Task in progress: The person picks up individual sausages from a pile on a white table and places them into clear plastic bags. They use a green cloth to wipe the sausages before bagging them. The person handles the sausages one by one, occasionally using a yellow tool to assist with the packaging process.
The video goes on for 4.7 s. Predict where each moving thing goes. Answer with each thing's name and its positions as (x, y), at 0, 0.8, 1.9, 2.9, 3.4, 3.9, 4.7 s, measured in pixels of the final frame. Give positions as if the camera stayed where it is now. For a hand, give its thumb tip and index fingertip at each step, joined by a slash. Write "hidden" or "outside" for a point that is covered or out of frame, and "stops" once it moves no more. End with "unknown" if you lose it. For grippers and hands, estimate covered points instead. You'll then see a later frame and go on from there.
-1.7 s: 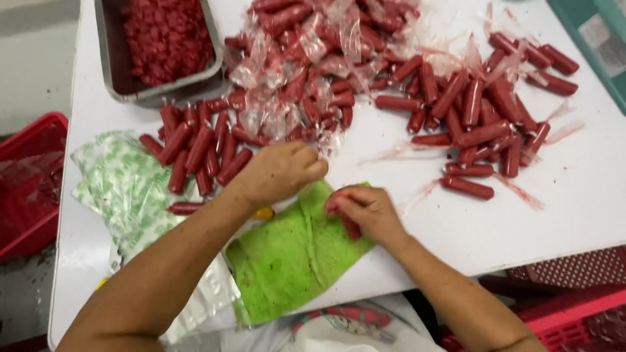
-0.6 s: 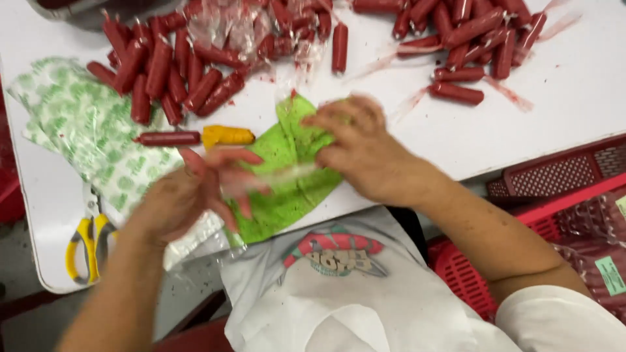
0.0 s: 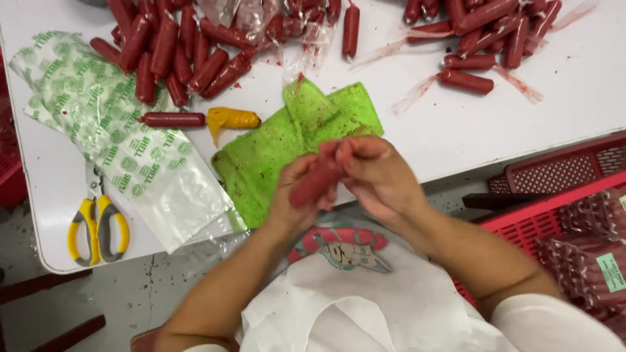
red sausage in plastic: (315, 183) (321, 139) (327, 128) hidden hidden (423, 70) (423, 70)
left hand: (320, 164)/(323, 162) (345, 163)/(321, 137) (317, 115)/(300, 94) (167, 280)/(169, 263) (211, 251)/(210, 241) (153, 152)/(133, 140) outside
right hand: (344, 157)/(342, 164) (329, 152)/(320, 151) (317, 109)/(328, 93) unknown

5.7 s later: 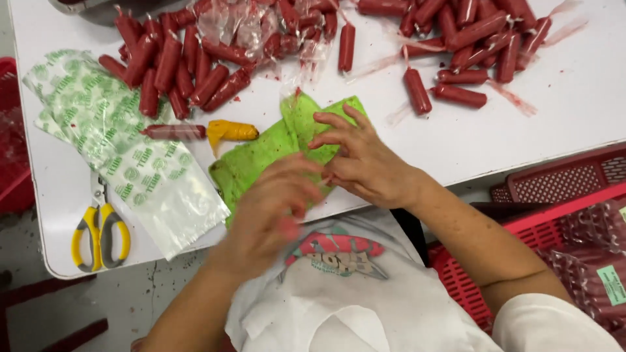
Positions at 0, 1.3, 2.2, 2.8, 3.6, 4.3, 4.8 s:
red sausage in plastic: (328, 176) (317, 155) (453, 44) hidden hidden hidden hidden
red sausage in plastic: (228, 89) (228, 89) (220, 85) (214, 82) (292, 130) (308, 153) (314, 207)
left hand: (279, 228)/(304, 198) (332, 165)/(312, 148) (259, 79)/(266, 76) (242, 88)/(232, 78) (291, 102)/(295, 70) (309, 152)/(296, 168) (328, 215)/(300, 217)
right hand: (328, 179)/(326, 175) (322, 157)/(313, 160) (421, 50)/(405, 41) (340, 148)/(329, 143) (294, 98)/(280, 96) (327, 143)/(313, 134) (337, 173)/(347, 187)

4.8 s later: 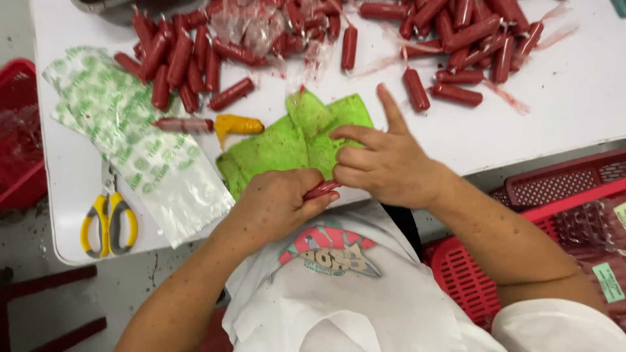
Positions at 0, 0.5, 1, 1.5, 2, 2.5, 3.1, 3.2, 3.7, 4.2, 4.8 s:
red sausage in plastic: (321, 190) (286, 169) (183, 169) (159, 90) (309, 137) (315, 155) (298, 179) (295, 153) (315, 139) (321, 131) outside
left hand: (334, 199)/(307, 201) (317, 175)/(311, 128) (216, 173)/(231, 167) (186, 93)/(199, 88) (222, 167)/(254, 160) (310, 210)/(325, 216) (313, 180)/(320, 191) (330, 167)/(332, 187) (331, 168)/(316, 145) (322, 130)/(323, 124) (268, 66)/(273, 35)
right hand: (343, 156)/(352, 171) (307, 161)/(322, 165) outside (207, 108)/(197, 111) (305, 149)/(309, 154) (318, 186)/(308, 187) (328, 172)/(332, 176) (323, 150)/(326, 153) (326, 153)/(317, 157) (318, 140)/(327, 124) outside

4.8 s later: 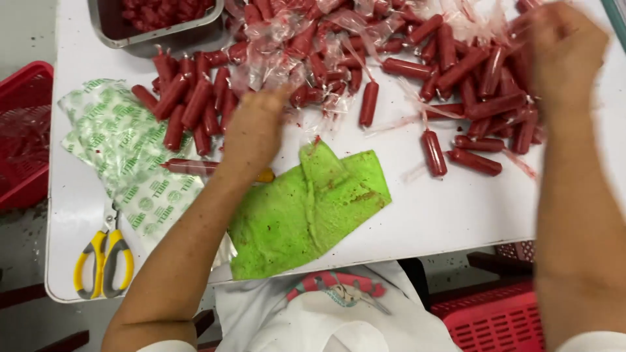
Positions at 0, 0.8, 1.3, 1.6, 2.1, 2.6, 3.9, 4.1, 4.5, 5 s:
yellow tool: (265, 176) (265, 176) (265, 176) (265, 176) (265, 176) (265, 176) (325, 197) (319, 205) (261, 161) (261, 161)
red sausage in plastic: hidden (323, 194) (338, 211) (339, 205) (309, 278) (320, 176) (334, 200) (339, 196) (331, 198) (320, 197)
left hand: (285, 119)/(294, 91) (326, 229)/(323, 192) (326, 216)/(340, 235) (298, 248)/(324, 257) (325, 255)/(335, 249) (334, 214)/(335, 212) (307, 211)/(313, 193) (305, 220)/(309, 199) (328, 231)/(311, 185) (336, 213)/(319, 202)
right hand: (528, 19)/(524, 42) (329, 196)/(315, 206) (348, 223)/(325, 225) (323, 252)/(324, 244) (345, 270)/(349, 278) (337, 201)/(332, 209) (343, 192)/(343, 194) (341, 191)/(340, 193) (334, 204)/(331, 207) (337, 206)/(325, 203)

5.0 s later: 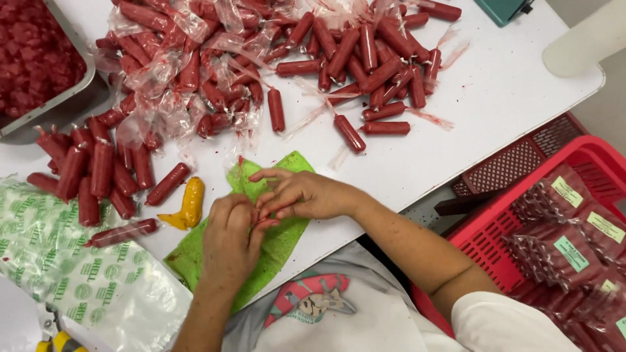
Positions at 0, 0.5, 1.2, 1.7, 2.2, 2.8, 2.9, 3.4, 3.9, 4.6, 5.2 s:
red sausage in plastic: (259, 213) (264, 207) (276, 228) (358, 139) (450, 40) stops
red sausage in plastic: hidden hidden hidden hidden (220, 123) (235, 182) (237, 189) (249, 203) (279, 237) (276, 318) (269, 247)
left hand: (276, 222)/(256, 218) (255, 190)/(247, 180) (246, 196)/(244, 213) (174, 55)/(168, 48) (183, 84)/(168, 66) (199, 130)/(225, 144) (222, 133)/(231, 153) (217, 134)/(228, 151) (230, 246)/(275, 264) (280, 287)/(278, 288) (266, 241)/(254, 243)
right hand: (271, 216)/(258, 218) (262, 195)/(270, 169) (248, 210)/(250, 226) outside (205, 102)/(199, 117) (234, 169)/(234, 183) (244, 180)/(242, 191) (257, 193)/(259, 201) (257, 244)/(251, 240) (293, 288)/(292, 287) (274, 249)/(271, 253)

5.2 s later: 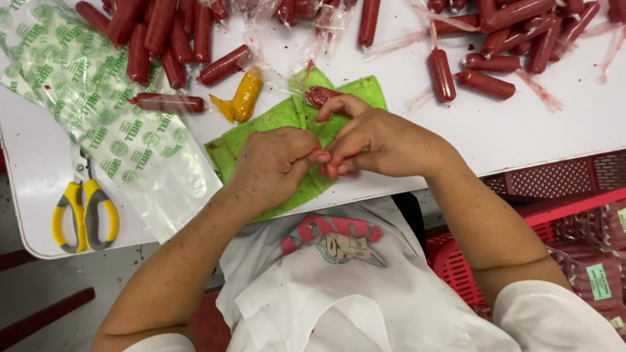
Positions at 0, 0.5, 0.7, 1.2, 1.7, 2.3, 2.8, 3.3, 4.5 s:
red sausage in plastic: (330, 166) (318, 148) (329, 140) hidden hidden hidden hidden hidden hidden
red sausage in plastic: (325, 98) (325, 98) (325, 98) (325, 98) (321, 103) (327, 160) (307, 139) (338, 150) hidden
left hand: (331, 158)/(314, 157) (335, 145)/(303, 122) (350, 107)/(353, 110) outside (306, 40)/(326, 61) (317, 213)/(322, 222) (340, 160)/(343, 171) (348, 158)/(321, 146) outside
right hand: (334, 171)/(329, 173) (315, 146)/(327, 133) (335, 128)/(340, 126) (369, 29)/outside (314, 96)/(309, 104) (332, 208)/(314, 203) (333, 148)/(331, 148) (336, 151)/(325, 146) outside

